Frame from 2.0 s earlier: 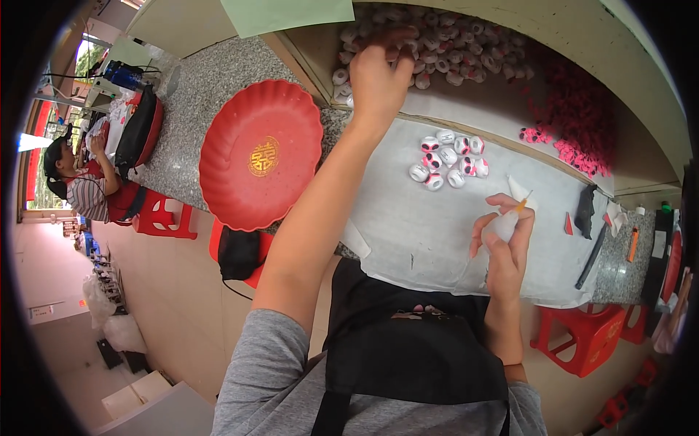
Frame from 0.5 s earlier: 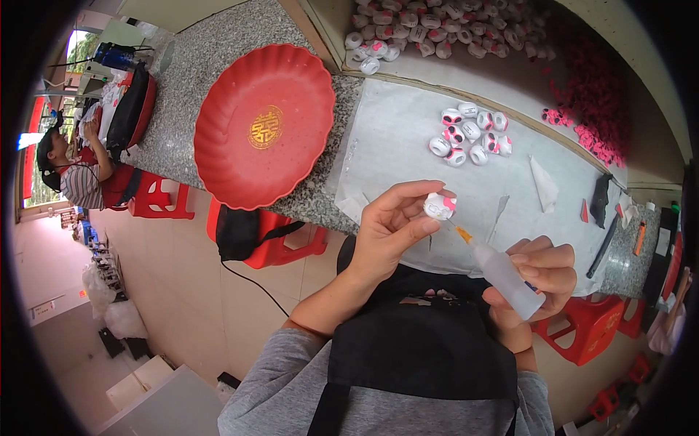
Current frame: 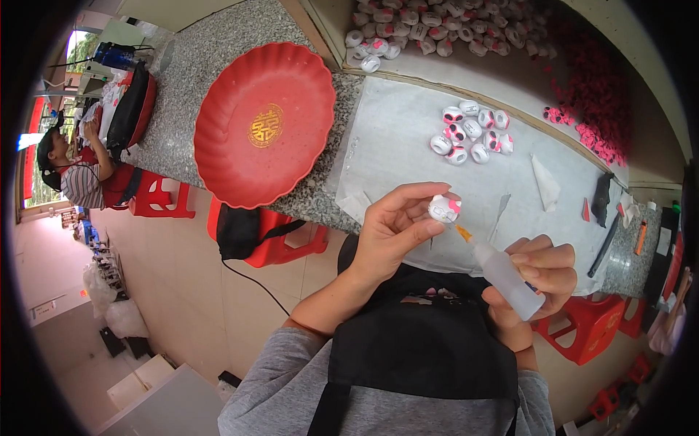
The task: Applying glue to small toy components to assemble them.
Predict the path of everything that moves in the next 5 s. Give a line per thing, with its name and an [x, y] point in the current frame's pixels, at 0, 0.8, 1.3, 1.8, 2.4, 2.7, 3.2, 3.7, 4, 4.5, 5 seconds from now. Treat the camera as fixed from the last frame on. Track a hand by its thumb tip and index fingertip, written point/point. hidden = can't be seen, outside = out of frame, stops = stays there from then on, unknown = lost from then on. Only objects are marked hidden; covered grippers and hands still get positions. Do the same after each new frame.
translucent glue bottle with orange nozzle: [507, 279] [511, 277] [577, 140] [560, 115] [495, 209] [488, 210] [473, 221] [477, 222] [480, 219] [482, 219] [540, 210]
white toy cat head with pink bow: [444, 208] [450, 208] [408, 181] [426, 182] [433, 198] [433, 203] [434, 219] [439, 225] [442, 210] [442, 217] [461, 165]
tiny pink toy sunglasses: hidden hidden hidden [546, 107] [440, 211] [436, 209] [435, 229] [436, 222] [436, 218] [438, 225] hidden
left hand: [440, 228]/[442, 188] [447, 228]/[452, 195] [412, 201]/[404, 162] [427, 202]/[421, 161] [427, 214]/[432, 186] [429, 218]/[432, 190] [423, 232]/[430, 204] [431, 241]/[436, 219] [432, 225]/[438, 198] [434, 226]/[440, 201] [468, 181]/[481, 161]
right hand: [478, 297]/[528, 272] [480, 292]/[526, 267] [557, 141]/[565, 135] [549, 115]/[557, 110] [451, 215]/[460, 204] [446, 213]/[456, 204] [428, 239]/[433, 201] [436, 240]/[438, 208] [443, 226]/[441, 193] [448, 229]/[445, 198] [516, 201]/[523, 169]

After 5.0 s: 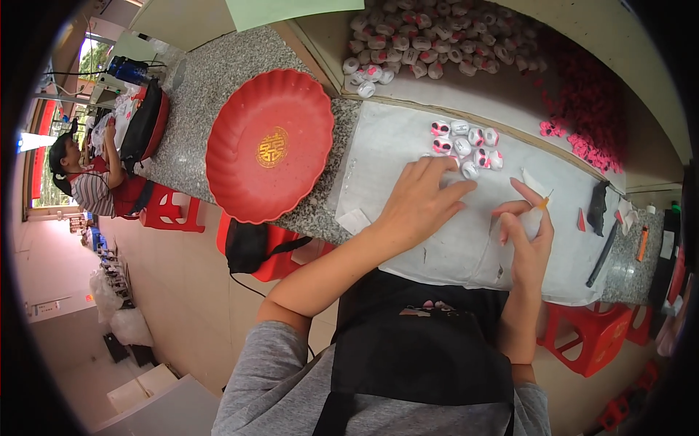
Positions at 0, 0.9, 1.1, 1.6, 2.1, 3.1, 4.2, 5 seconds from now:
translucent glue bottle with orange nozzle: [530, 222] [514, 226] [499, 225] [505, 281] [491, 286] [489, 287] [490, 286] [492, 272]
white toy cat head with pink bow: hidden [439, 118] [425, 183] [419, 220] [425, 222] [423, 224] [425, 224] [417, 219]
left hand: [459, 197]/[470, 178] [440, 129]/[440, 106] [420, 198]/[419, 162] [419, 241]/[413, 200] [427, 243]/[417, 202] [427, 245]/[416, 206] [429, 245]/[421, 209] [420, 235]/[413, 203]
right hand: [505, 215]/[512, 183] [504, 236]/[515, 194] [501, 243]/[508, 205] [478, 302]/[522, 265] [456, 302]/[503, 274] [460, 302]/[500, 277] [457, 296]/[498, 274] [471, 275]/[511, 257]

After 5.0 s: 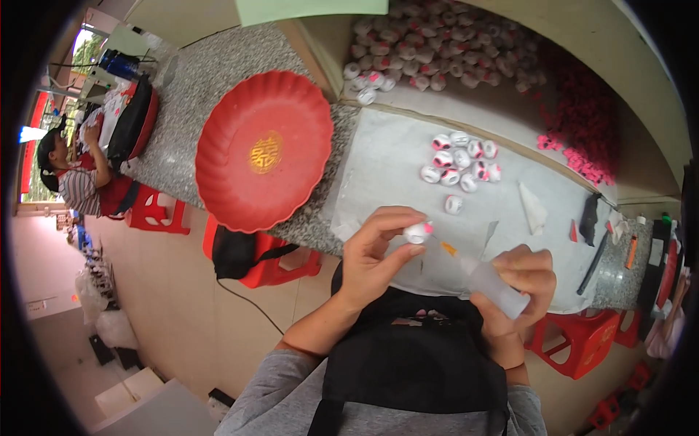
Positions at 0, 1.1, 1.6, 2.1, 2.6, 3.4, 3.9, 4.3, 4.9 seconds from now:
translucent glue bottle with orange nozzle: [495, 287] [546, 147] [481, 223] [478, 238] [513, 248] [492, 248] [472, 255] [472, 253] [466, 243]
white toy cat head with pink bow: [417, 232] [368, 201] [419, 222] [431, 235] [428, 229] [441, 242] [436, 243] [435, 250] [431, 241]
tiny pink toy sunglasses: hidden hidden [440, 208] [444, 215] [469, 244] [443, 247] [435, 252] [434, 260] [427, 250]
left hand: [420, 248]/[414, 216] [375, 218]/[360, 184] [417, 240]/[410, 203] [433, 256]/[428, 219] [430, 248]/[425, 216] [434, 258]/[438, 233] [427, 258]/[433, 233] [426, 262]/[432, 240] [419, 252]/[426, 229]
right hand: [473, 289]/[514, 272] [544, 149]/[548, 137] [453, 217]/[457, 212] [448, 225]/[456, 218] [475, 244]/[482, 236] [452, 252]/[460, 246] [435, 266]/[442, 230] [432, 265]/[438, 237] [430, 254]/[432, 226]

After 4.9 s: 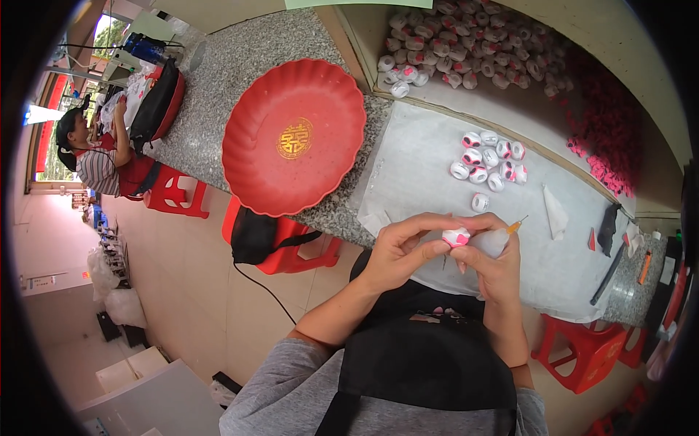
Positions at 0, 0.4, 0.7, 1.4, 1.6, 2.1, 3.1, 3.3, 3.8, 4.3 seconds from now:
translucent glue bottle with orange nozzle: [491, 241] [492, 239] [488, 235] [502, 237] [485, 231] [487, 238] [547, 250] [548, 246] [534, 303] [518, 309]
white toy cat head with pink bow: [457, 237] [455, 227] [455, 225] [470, 227] [451, 227] [453, 232] [452, 185] stops
white toy cat head with pink bow: hidden hidden hidden hidden hidden hidden [503, 117] [466, 194] [464, 229] [467, 235]
left hand: [445, 246]/[454, 224] [445, 239]/[453, 214] [442, 239]/[449, 214] [452, 242]/[464, 221] [437, 237]/[447, 215] [447, 243]/[453, 222] [503, 120]/[506, 111] [466, 200]/[467, 177] [459, 245]/[459, 209] [461, 252]/[462, 216]
right hand: [455, 248]/[459, 222] [456, 240]/[458, 214] [456, 238]/[458, 212] [467, 238]/[474, 214] [450, 239]/[455, 217] [456, 246]/[458, 220] [544, 257]/[550, 234] [545, 255]/[555, 236] [517, 319]/[554, 292] [486, 325]/[536, 307]

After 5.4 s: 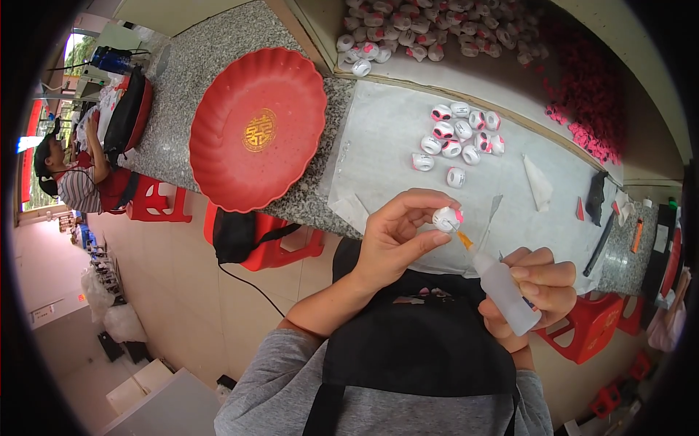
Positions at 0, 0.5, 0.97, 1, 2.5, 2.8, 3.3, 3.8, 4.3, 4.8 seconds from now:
translucent glue bottle with orange nozzle: [505, 293] [509, 285] [576, 132] [569, 123] [418, 148] [378, 149] [463, 199] [483, 213] [494, 221] [487, 225]
white toy cat head with pink bow: [447, 219] [446, 215] [403, 188] [405, 189] [310, 226] [253, 225] [405, 216] [442, 213] [436, 218] [415, 191]
tiny pink toy sunglasses: hidden hidden hidden hidden [363, 141] [382, 156] [417, 185] [448, 200] [449, 223] [434, 243]
left hand: [446, 240]/[444, 202] [441, 234]/[445, 203] [407, 210]/[392, 172] [409, 211]/[393, 173] [318, 244]/[293, 212] [260, 244]/[238, 215] [405, 240]/[396, 201] [438, 233]/[437, 196] [428, 235]/[431, 199] [408, 203]/[404, 170]
right hand: [475, 306]/[528, 287] [479, 302]/[528, 281] [568, 134]/[574, 114] [565, 128]/[569, 110] [411, 153]/[409, 141] [391, 150]/[378, 138] [424, 195]/[424, 186] [459, 203]/[455, 187] [460, 226]/[460, 220] [459, 221]/[463, 215]

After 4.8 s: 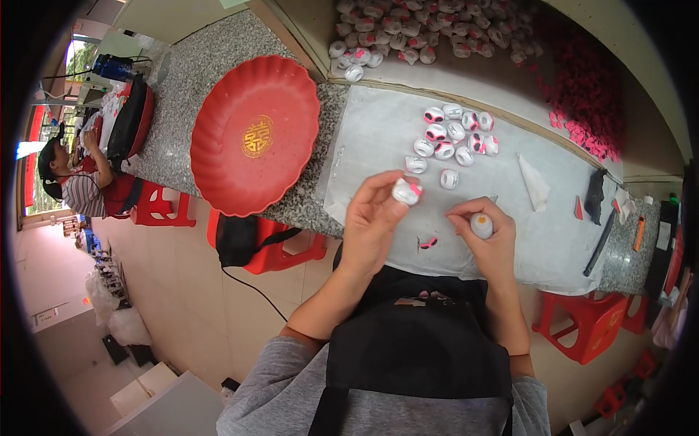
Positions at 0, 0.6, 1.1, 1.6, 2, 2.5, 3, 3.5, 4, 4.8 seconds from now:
translucent glue bottle with orange nozzle: [482, 225] [492, 245] [485, 232] [473, 236] [478, 234] [477, 230] [475, 230] [475, 226] [472, 230] [471, 218]
white toy cat head with pink bow: [407, 192] [402, 193] [434, 216] [433, 226] [438, 234] [437, 222] [437, 220] [435, 221] [430, 213] [431, 206]
tiny pink toy sunglasses: [428, 243] [449, 238] [434, 225] [434, 235] [434, 233] [434, 230] [432, 228] [431, 228] hidden hidden
left hand: [400, 204]/[396, 172] [401, 210]/[392, 175] [428, 233]/[427, 208] [424, 241]/[430, 213] [428, 244]/[436, 226] [428, 240]/[436, 213] [425, 235]/[433, 207] [424, 233]/[431, 207] [423, 223]/[426, 200] [425, 219]/[430, 196]
right hand: [453, 221]/[457, 215] [455, 244]/[456, 235] [446, 232]/[454, 224] [432, 249]/[442, 213] [435, 249]/[441, 220] [437, 240]/[440, 209] [440, 237]/[442, 210] [441, 235]/[440, 210] [437, 227]/[434, 200] [440, 217]/[440, 198]

